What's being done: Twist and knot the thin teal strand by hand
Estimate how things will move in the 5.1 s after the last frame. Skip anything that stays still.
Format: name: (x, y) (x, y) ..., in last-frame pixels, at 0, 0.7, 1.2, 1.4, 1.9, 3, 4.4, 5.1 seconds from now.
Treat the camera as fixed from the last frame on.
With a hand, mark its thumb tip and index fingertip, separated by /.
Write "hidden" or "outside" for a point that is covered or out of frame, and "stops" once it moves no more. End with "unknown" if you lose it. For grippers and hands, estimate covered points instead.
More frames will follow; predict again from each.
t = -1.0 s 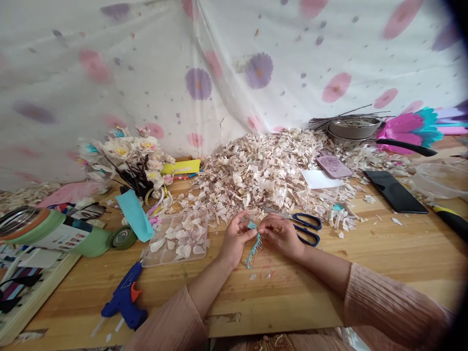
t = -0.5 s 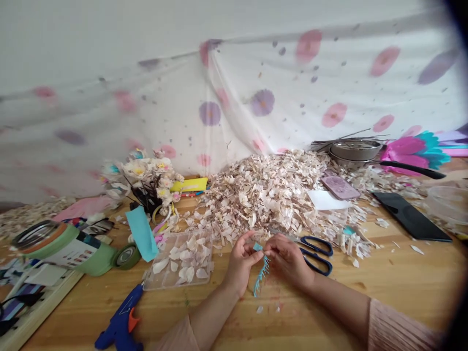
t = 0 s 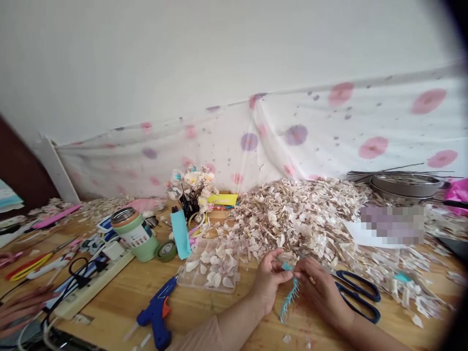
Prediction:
thin teal fringed strand: (293, 290) (294, 299) (293, 297) (293, 297) (299, 304) (299, 302) (303, 304) (303, 305)
left hand: (294, 276)/(282, 251) (299, 279)/(285, 250) (296, 276)/(283, 251) (297, 278)/(284, 251) (302, 282)/(287, 253) (299, 280)/(285, 252) (301, 281)/(288, 254) (301, 285)/(288, 254)
right hand: (296, 270)/(297, 280) (298, 274)/(306, 289) (301, 271)/(302, 279) (298, 274)/(299, 280) (300, 272)/(308, 288) (297, 269)/(302, 282) (295, 270)/(306, 287) (295, 271)/(300, 286)

